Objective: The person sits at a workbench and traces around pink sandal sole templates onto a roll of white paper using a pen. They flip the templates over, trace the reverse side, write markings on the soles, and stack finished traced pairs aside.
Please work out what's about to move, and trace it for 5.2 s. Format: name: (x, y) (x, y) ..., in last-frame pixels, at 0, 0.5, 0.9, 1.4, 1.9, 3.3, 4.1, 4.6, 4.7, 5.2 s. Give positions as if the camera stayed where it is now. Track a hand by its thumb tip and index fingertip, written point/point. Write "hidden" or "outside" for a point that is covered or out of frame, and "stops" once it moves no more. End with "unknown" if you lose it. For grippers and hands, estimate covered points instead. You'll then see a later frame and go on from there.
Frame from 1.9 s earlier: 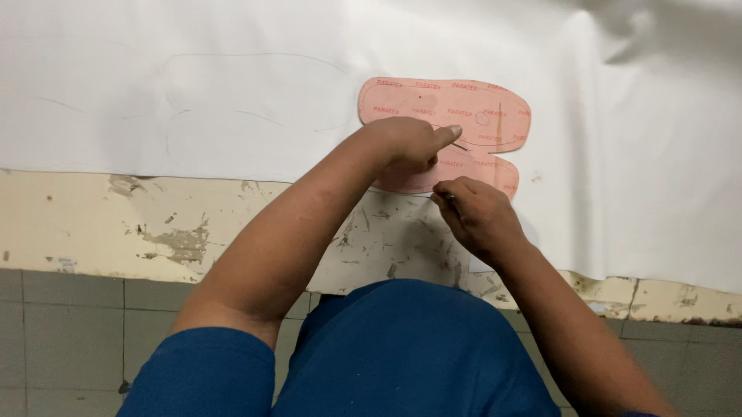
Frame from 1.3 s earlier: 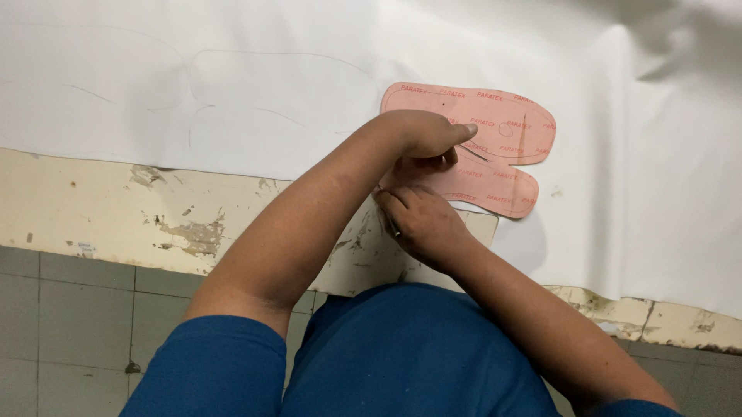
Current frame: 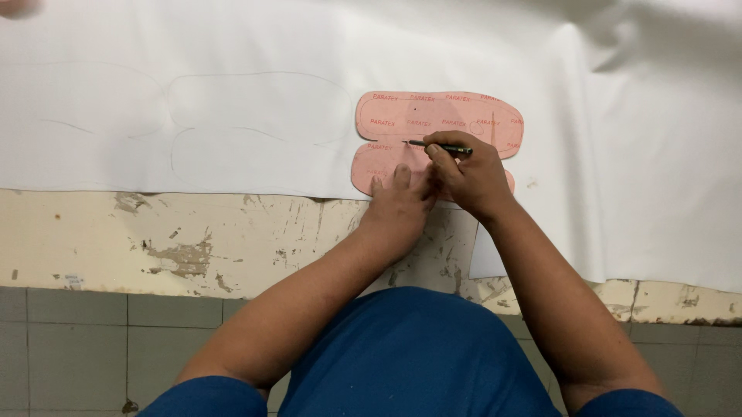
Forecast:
pink double sole template: (436, 141) (436, 141) (445, 154) (634, 205) (564, 188) (574, 220) (563, 225) (545, 221) (541, 222) (541, 227)
dark pen: (441, 146) (517, 164) (516, 196) (714, 263) outside (661, 254) (650, 256) (643, 250) (639, 250) (627, 250)
large white paper sheet: (343, 107) (343, 107) (343, 107) (343, 107) (483, 126) (510, 147) (510, 147) (498, 147) (494, 146) (483, 144)
left hand: (420, 213)/(432, 183) (413, 215)/(438, 179) (412, 224)/(424, 183) (446, 245)/(429, 219) (466, 224)/(430, 210) (475, 259)/(471, 229) (481, 263)/(471, 229) (463, 263)/(456, 236) (458, 262)/(453, 235) (447, 260)/(447, 237)
right hand: (432, 151)/(429, 145) (508, 157)/(502, 159) (498, 202)/(494, 210) (675, 252)/(680, 252) (722, 247)/outside (621, 255)/(621, 252) (619, 255)/(620, 251) (606, 251)/(608, 245) (601, 253)/(603, 246) (593, 251)/(592, 242)

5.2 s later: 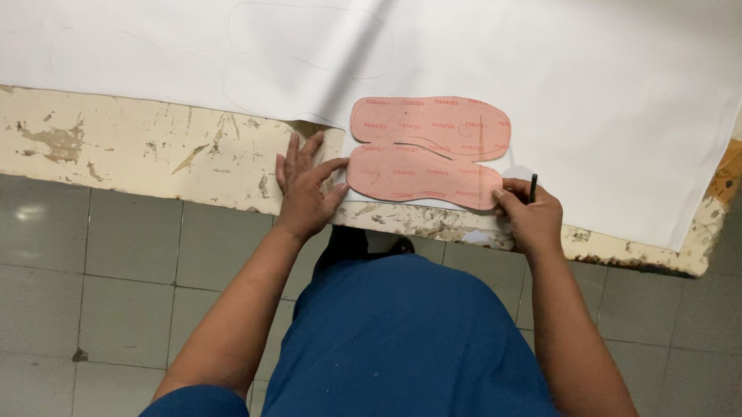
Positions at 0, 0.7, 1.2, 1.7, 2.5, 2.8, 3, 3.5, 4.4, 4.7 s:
dark pen: (532, 191) (525, 200) (522, 202) (516, 204) (506, 201) (425, 161) (376, 178) (366, 148) (435, 147) (488, 161)
left hand: (347, 189)/(347, 166) (343, 186)/(344, 166) (344, 185)/(344, 168) (344, 185)/(343, 170) (416, 217)/(425, 190) (421, 219)/(424, 189) (423, 223)/(427, 208) (424, 217)/(432, 202) (425, 219)/(428, 195) (425, 221)/(432, 191)
right hand: (498, 192)/(501, 186) (498, 197)/(502, 198) (497, 196)/(506, 204) (496, 199)/(499, 190) (491, 200)/(503, 179) (410, 168)/(409, 162) (364, 189)/(370, 186) (357, 158)/(356, 150) (427, 152)/(428, 146) (475, 162)/(475, 159)

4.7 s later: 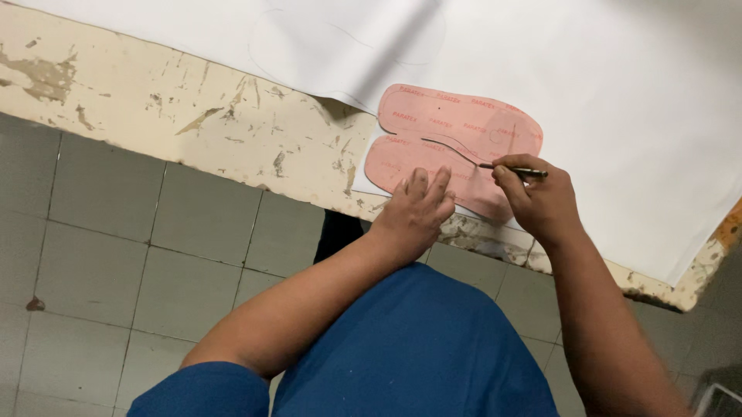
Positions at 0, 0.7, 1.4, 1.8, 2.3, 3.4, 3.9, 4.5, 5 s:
pink double sole template: (453, 151) (453, 151) (453, 151) (453, 151) (453, 151) (641, 226) (600, 202) stops
dark pen: (514, 169) (555, 217) (461, 222) (397, 216) (534, 213) (688, 286) (671, 259) (662, 251) (661, 249)
left hand: (436, 220)/(450, 191) (461, 209)/(466, 189) (481, 155)/(448, 171) (485, 141)/(456, 180) (438, 191)/(443, 177) (500, 223)/(506, 203) (502, 223)/(515, 191) stops
right hand: (501, 167)/(500, 164) (539, 215)/(539, 208) (450, 221)/(452, 212) (389, 216)/(383, 199) (526, 223)/(527, 203) (654, 279)/(672, 275) (636, 249)/(643, 251) (631, 248)/(636, 247) (631, 248)/(638, 247)

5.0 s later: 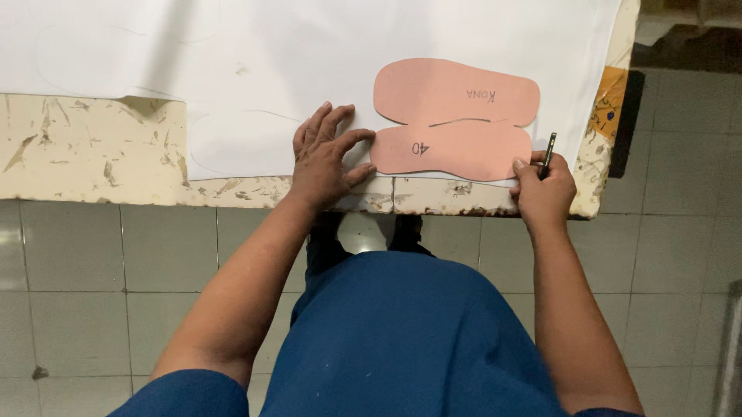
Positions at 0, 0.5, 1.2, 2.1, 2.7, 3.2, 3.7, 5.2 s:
dark pen: (547, 156) (547, 157) (541, 156) (382, 139) (396, 117) (466, 105) (521, 110) (427, 186)
left hand: (369, 171)/(370, 139) (369, 169)/(355, 133) (368, 171)/(367, 141) (434, 190)/(441, 178) (437, 187)/(445, 175) (437, 204)/(444, 163) (428, 203)/(441, 163) (478, 114)/(444, 156)
right hand: (519, 164)/(528, 162) (517, 161)/(527, 160) (515, 163)/(524, 163) (371, 153)/(374, 152) (382, 126)/(386, 124) (453, 108)/(453, 109) (501, 112)/(500, 113) (414, 185)/(411, 170)

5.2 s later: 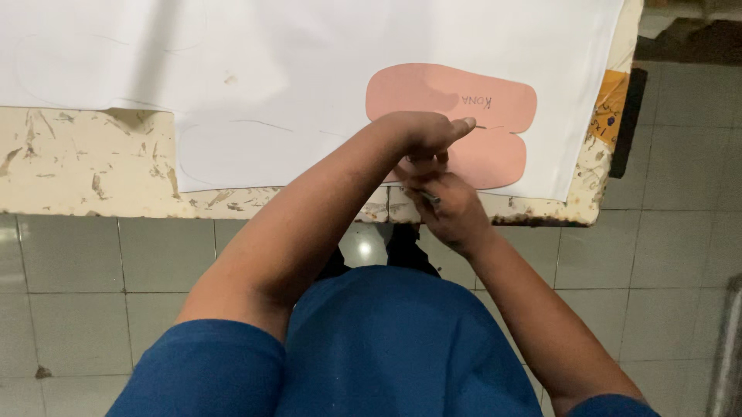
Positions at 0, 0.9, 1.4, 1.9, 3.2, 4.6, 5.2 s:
pink double sole template: (450, 124) (448, 125) (407, 128) (288, 114) (46, 154) (306, 54) (310, 54)
dark pen: (427, 196) (549, 171) (542, 164) (528, 169) (337, 153) (428, 86) (422, 83)
left hand: (479, 120)/(444, 161) (366, 154)/(357, 140) (338, 161)/(344, 152) (261, 186)/(258, 178) (122, 228)/(136, 225) (249, 122)/(239, 102) (248, 121)/(230, 106)
right hand: (413, 194)/(410, 179) (534, 184)/(527, 167) (533, 160)/(519, 150) (502, 155)/(498, 151) (316, 156)/(313, 147) (402, 100)/(416, 92) (401, 101)/(419, 93)

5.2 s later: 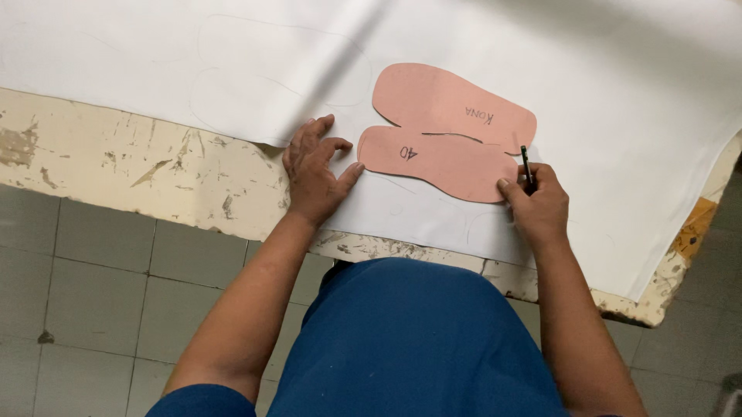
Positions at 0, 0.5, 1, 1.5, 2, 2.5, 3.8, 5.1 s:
dark pen: (526, 169) (523, 171) (517, 174) (516, 175) (516, 176) (515, 178) (511, 178) (417, 118)
left hand: (360, 170)/(348, 153) (356, 169)/(339, 153) (355, 169)/(344, 153) (357, 169)/(351, 155) (356, 170)/(343, 152) (352, 168)/(336, 151) (356, 170)/(353, 156) (432, 214)/(440, 167)
right hand: (503, 181)/(519, 175) (502, 185)/(517, 182) (499, 184)/(513, 184) (498, 184)/(512, 184) (497, 187)/(512, 190) (498, 188)/(512, 190) (497, 188)/(510, 185) (405, 124)/(409, 121)

